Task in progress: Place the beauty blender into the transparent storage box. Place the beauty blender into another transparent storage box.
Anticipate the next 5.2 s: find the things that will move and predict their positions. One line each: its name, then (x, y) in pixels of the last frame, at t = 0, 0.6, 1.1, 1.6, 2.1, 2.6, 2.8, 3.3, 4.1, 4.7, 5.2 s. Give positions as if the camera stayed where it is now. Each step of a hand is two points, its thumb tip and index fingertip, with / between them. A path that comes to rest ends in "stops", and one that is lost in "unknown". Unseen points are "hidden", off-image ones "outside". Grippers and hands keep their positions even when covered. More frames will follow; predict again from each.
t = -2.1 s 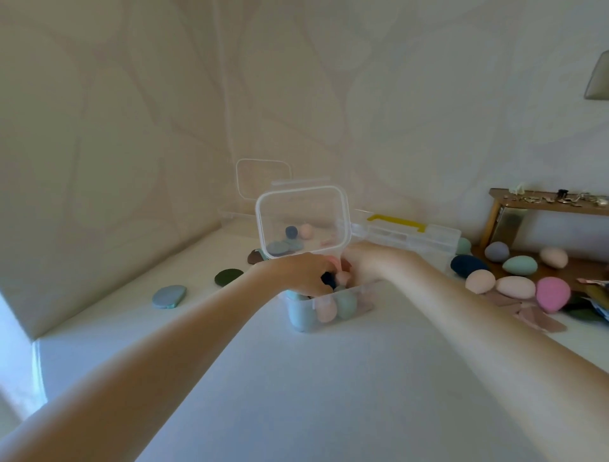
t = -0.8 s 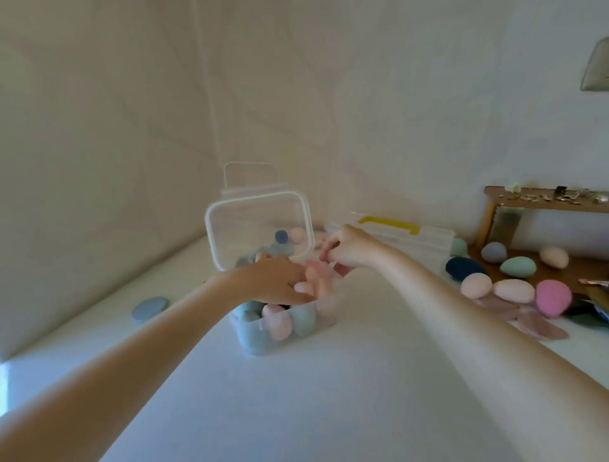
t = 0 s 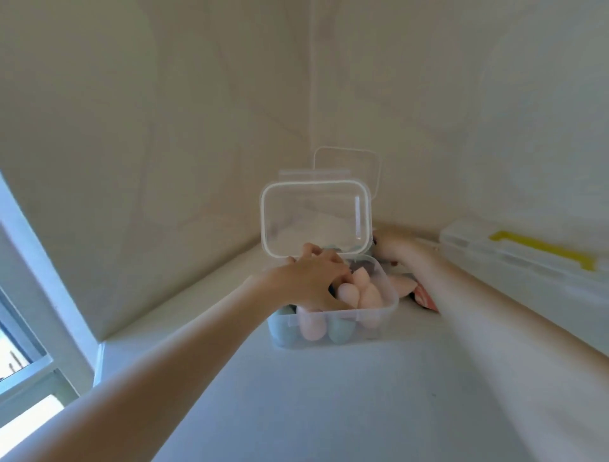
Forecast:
clear lidded storage box full of sponges: (328, 291) (328, 291) (328, 291) (328, 291) (328, 291) (323, 281) (327, 284) (326, 311) (326, 318) (298, 207) (276, 235)
navy beauty blender: (378, 229) (379, 207) (369, 312) (365, 320) (364, 313) (364, 313) (364, 313) (364, 313) (349, 260) (339, 222) (315, 251)
left hand: (356, 307)/(350, 285) (353, 304)/(347, 283) (350, 299)/(339, 292) (352, 294)/(335, 295) (349, 289)/(345, 279) (277, 221)/(246, 200) (250, 184)/(249, 185) (310, 311)/(314, 306) (309, 304)/(318, 276) (263, 241)/(268, 242) (318, 292)/(325, 284)
right hand: (366, 255)/(372, 258) (368, 204)/(388, 196) (360, 307)/(370, 307) (335, 294)/(361, 308) (371, 250)/(362, 269) (378, 227)/(383, 195) (398, 228)/(376, 186) (369, 308)/(360, 315) (371, 310)/(357, 289) (340, 208)/(342, 195) (310, 236)/(308, 223)

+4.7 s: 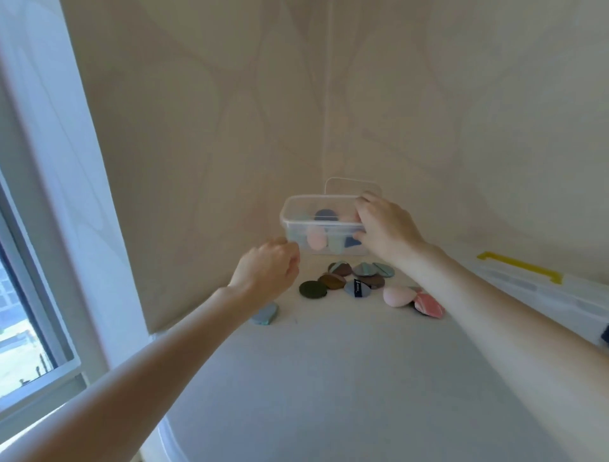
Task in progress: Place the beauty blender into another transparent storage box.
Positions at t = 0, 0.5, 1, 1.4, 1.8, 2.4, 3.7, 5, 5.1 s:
clear lidded storage box full of sponges: (325, 224) (302, 253) stops
second clear lidded storage box: (351, 205) (351, 205) (350, 225) (374, 200) (413, 230) (366, 289) (366, 299) (536, 348) (536, 348)
navy beauty blender: (351, 240) (328, 266) hidden hidden hidden hidden hidden hidden hidden
pale pink beauty blender: (399, 296) (399, 296) (399, 296) (399, 296) (399, 296) (399, 296) (400, 244) (337, 299) (338, 301)
left hand: (292, 252)/(294, 254) (333, 299)/(338, 294) (343, 270)/(349, 267) (338, 287)/(345, 274) (362, 228)/(369, 209) (387, 287)/(377, 289) (379, 281)/(385, 272) (332, 302)/(349, 261) (330, 303)/(350, 258)
right hand: (355, 227)/(356, 217) (327, 251)/(325, 240) (359, 248)/(354, 234) (393, 220)/(383, 222) (446, 245)/(449, 245) (429, 276)/(416, 251) (393, 242)/(394, 245) (420, 253)/(411, 251) (415, 266)/(410, 258)

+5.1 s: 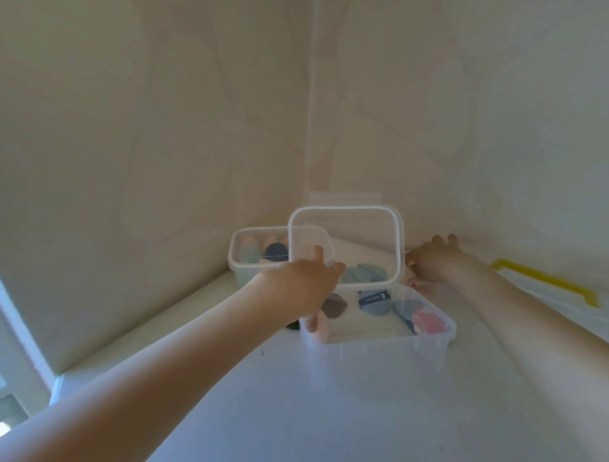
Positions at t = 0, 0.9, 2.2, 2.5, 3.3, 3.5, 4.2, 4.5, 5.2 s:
pale pink beauty blender: (318, 327) (365, 364) hidden hidden hidden hidden hidden hidden hidden
pale pink beauty blender: (411, 258) (586, 236) (529, 389) (533, 394) (538, 397) (541, 399) hidden hidden hidden
left hand: (308, 327)/(336, 267) (364, 366)/(405, 278) (509, 377)/(534, 352) (506, 376)/(527, 361) (502, 359)/(525, 358) (508, 366)/(532, 358) (603, 423)/outside (602, 417)/outside (588, 421)/outside
right hand: (413, 273)/(406, 262) (581, 248)/(608, 218) outside outside (603, 396)/(577, 386) (590, 390)/(566, 386) outside outside outside

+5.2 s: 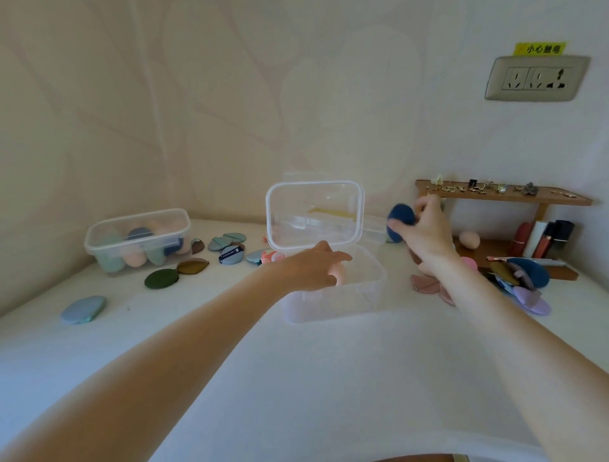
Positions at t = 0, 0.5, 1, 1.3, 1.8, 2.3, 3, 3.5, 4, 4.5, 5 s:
peach beauty blender: (337, 273) (335, 275) (333, 276) (335, 276) (352, 285) (354, 282) (354, 282) (354, 282) hidden hidden hidden
dark blue teardrop beauty blender: (401, 222) (350, 265) (342, 271) (376, 272) stops
light pink beauty blender: (427, 269) (427, 269) (427, 269) (408, 258) (380, 242) (355, 229) (307, 293) (312, 297) stops
hot pink beauty blender: (468, 265) (468, 265) (468, 265) (468, 265) (468, 265) (468, 265) (468, 265) (468, 265) (432, 263) (399, 261) (390, 274)
left hand: (332, 277)/(350, 255) (330, 271)/(331, 282) (333, 274)/(344, 274) (331, 276)/(346, 272) (353, 287)/(368, 275) (324, 251)/(335, 250) (313, 280)/(317, 263) (343, 283)/(353, 282) (353, 287)/(361, 280) (351, 283)/(354, 282) (345, 281)/(352, 275)
right hand: (388, 221)/(408, 206) (364, 265)/(357, 258) (349, 266)/(347, 270) (375, 235)/(369, 239) (424, 267)/(424, 250) (350, 227)/(348, 223) (301, 289)/(317, 286) (425, 231)/(416, 233) (434, 265)/(435, 258) (358, 258)/(346, 261) (353, 273)/(356, 266)

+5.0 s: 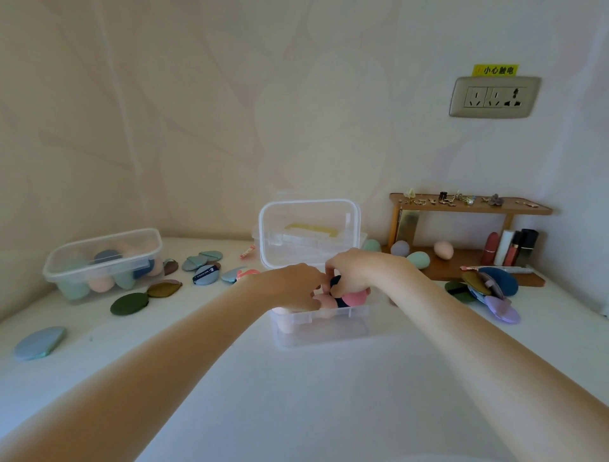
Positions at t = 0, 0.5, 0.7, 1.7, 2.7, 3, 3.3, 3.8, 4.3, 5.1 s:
hot pink beauty blender: (355, 296) (356, 301) (354, 301) (352, 297) (301, 299) (301, 304) (303, 303) (304, 304) (302, 309) (302, 309)
left hand: (320, 299)/(327, 292) (312, 279)/(317, 285) (329, 295)/(329, 285) (325, 285)/(327, 265) (296, 292)/(302, 274) (297, 294)/(301, 275) (301, 297)/(318, 261) (304, 294)/(315, 273) (304, 297)/(308, 275) (325, 294)/(324, 278)
right hand: (328, 290)/(331, 282) (335, 294)/(338, 280) (329, 287)/(337, 276) (332, 284)/(337, 295) (289, 276)/(303, 293) (297, 280)/(313, 296) (295, 282)/(298, 295) (305, 308)/(306, 299) (310, 306)/(319, 310) (329, 291)/(314, 298)

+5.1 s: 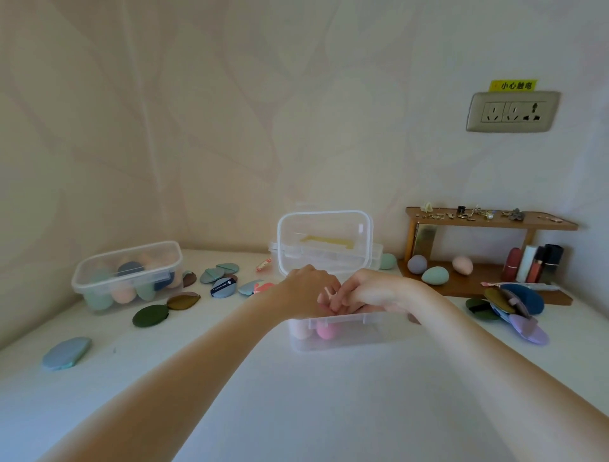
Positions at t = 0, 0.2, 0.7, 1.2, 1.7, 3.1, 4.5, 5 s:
hot pink beauty blender: (326, 328) (326, 329) (321, 326) (318, 324) (319, 325) (319, 319) (340, 322) (339, 322)
sage green beauty blender: (387, 261) (387, 261) (387, 261) (378, 265) (365, 270) (342, 322) (364, 312) (364, 315)
mint green beauty blender: (435, 276) (435, 276) (435, 276) (435, 276) (435, 276) (435, 276) (424, 283) (408, 251)
left hand: (344, 310)/(342, 293) (344, 308)/(337, 304) (331, 324)/(342, 313) (335, 321)/(341, 310) (331, 311)/(337, 309) (324, 308)/(323, 296) (364, 319)/(359, 288) (361, 320)/(358, 290)
right hand: (347, 307)/(332, 313) (355, 300)/(336, 308) (400, 263)/(397, 262) (385, 258)/(382, 257) (347, 255)/(356, 268) (327, 309)/(334, 298) (430, 279)/(428, 263) (392, 260)/(400, 240)

